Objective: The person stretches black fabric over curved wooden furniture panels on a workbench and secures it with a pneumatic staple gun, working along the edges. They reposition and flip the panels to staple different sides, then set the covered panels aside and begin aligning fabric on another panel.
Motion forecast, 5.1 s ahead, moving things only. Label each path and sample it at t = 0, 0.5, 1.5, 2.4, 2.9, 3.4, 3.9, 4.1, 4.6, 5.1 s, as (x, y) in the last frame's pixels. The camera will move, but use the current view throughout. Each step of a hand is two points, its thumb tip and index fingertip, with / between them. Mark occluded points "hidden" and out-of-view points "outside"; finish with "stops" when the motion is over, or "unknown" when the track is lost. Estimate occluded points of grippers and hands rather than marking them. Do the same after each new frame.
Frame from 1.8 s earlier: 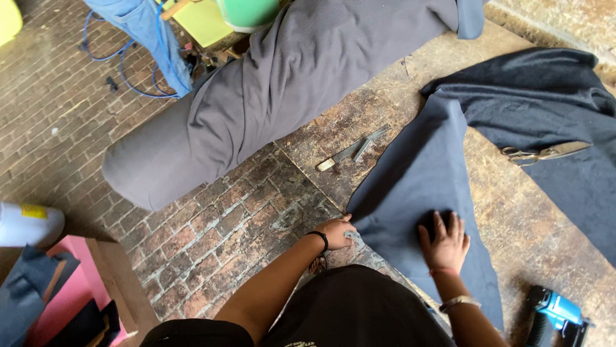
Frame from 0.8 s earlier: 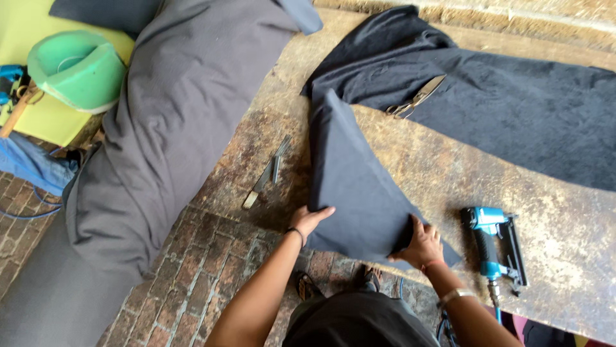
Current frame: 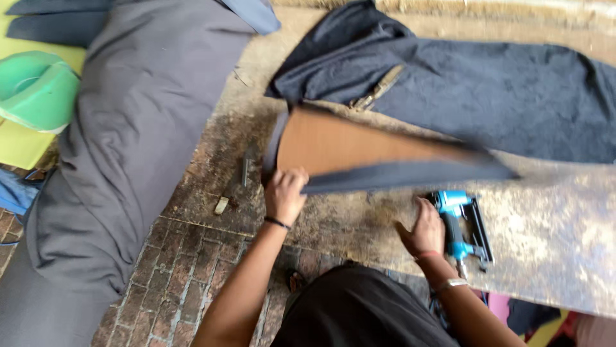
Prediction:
triangular wooden panel with black fabric: (356, 154) (330, 187) (322, 193) (317, 198) (319, 199) (315, 201) (314, 199) (315, 199) (314, 198) (314, 194)
blue pneumatic staple gun: (460, 224) (496, 222) (518, 225) (518, 225) (518, 225) (518, 225) (518, 225) (518, 225) (518, 225) (515, 220)
left hand: (302, 191)/(305, 177) (285, 230)/(292, 224) (383, 241)/(404, 220) (394, 244)/(394, 229) (399, 258)/(403, 233) (415, 257)/(415, 254) (404, 248)/(419, 239) (406, 248)/(416, 236) (410, 254)/(401, 213) (397, 238)/(403, 209)
right hand: (397, 222)/(419, 198) (446, 251)/(461, 223) (431, 255)/(437, 253) (448, 264)/(445, 267) (444, 261)/(440, 262) (440, 265)/(438, 263) (410, 252)/(414, 256) (405, 252)/(407, 249) (388, 275)/(397, 265) (490, 239)/(517, 214)

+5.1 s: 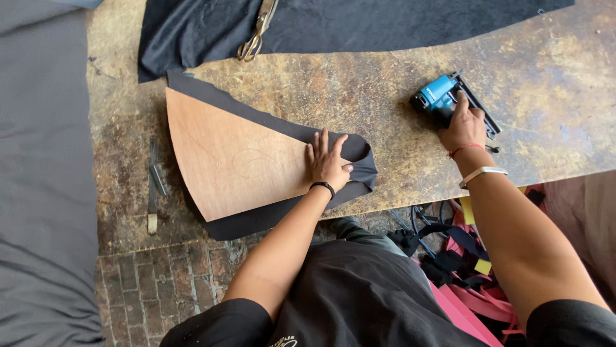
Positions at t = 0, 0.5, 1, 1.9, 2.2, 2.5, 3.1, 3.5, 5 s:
triangular wooden panel with black fabric: (245, 157) (246, 157) (245, 153) (296, 157) (288, 165) (290, 171) (284, 165) (285, 164) (285, 151)
blue pneumatic staple gun: (450, 104) (380, 185) (378, 182) (222, 132) (219, 129) (218, 132) (222, 131) (215, 127) (208, 81)
left hand: (349, 167)/(344, 135) (343, 165)/(346, 135) (341, 161)/(342, 128) (237, 157)/(221, 153) (207, 100)/(192, 90) (222, 95)/(214, 94) (212, 96)/(196, 94) (204, 85)/(190, 87) (235, 121)/(235, 120)
right hand: (440, 130)/(460, 93) (380, 202)/(389, 199) (379, 200)/(381, 196) (259, 160)/(274, 155) (259, 155)/(273, 153) (261, 162)/(273, 159) (262, 159)/(275, 157) (253, 153)/(263, 149) (240, 101)/(249, 97)

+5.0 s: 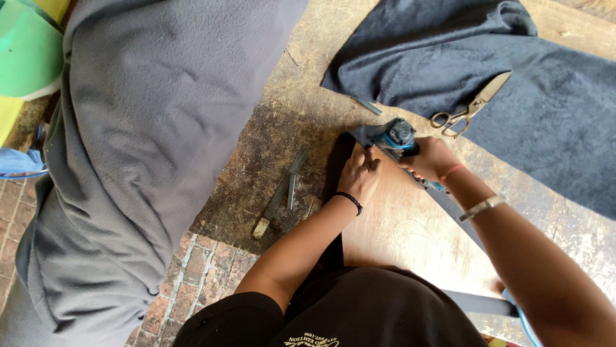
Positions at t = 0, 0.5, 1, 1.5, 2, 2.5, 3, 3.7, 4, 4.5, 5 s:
triangular wooden panel with black fabric: (409, 227) (403, 222) (392, 215) (388, 202) (395, 202) (406, 195) (409, 194) (424, 204) (420, 206) (393, 194) (371, 178)
blue pneumatic staple gun: (400, 142) (436, 235) (429, 236) (431, 231) (431, 231) (431, 231) (441, 215) (396, 237) (437, 243) (511, 222) (502, 225)
left hand: (371, 168)/(370, 166) (352, 182)/(361, 172) (331, 254)/(319, 255) (333, 243)/(323, 244) (332, 205)/(356, 203) (351, 217)/(357, 223) (366, 218)/(363, 218) (375, 227)/(364, 232) (373, 232)/(363, 236) (342, 217)/(339, 222) (302, 254)/(303, 251)
right hand: (399, 163)/(405, 161) (423, 255)/(433, 224) (420, 247)/(416, 238) (320, 240)/(345, 246) (349, 229)/(356, 239) (352, 222)/(360, 233) (426, 236)/(450, 206) (393, 250)/(407, 247) (424, 256)/(434, 252) (492, 237)/(510, 218) (440, 271)/(443, 268)

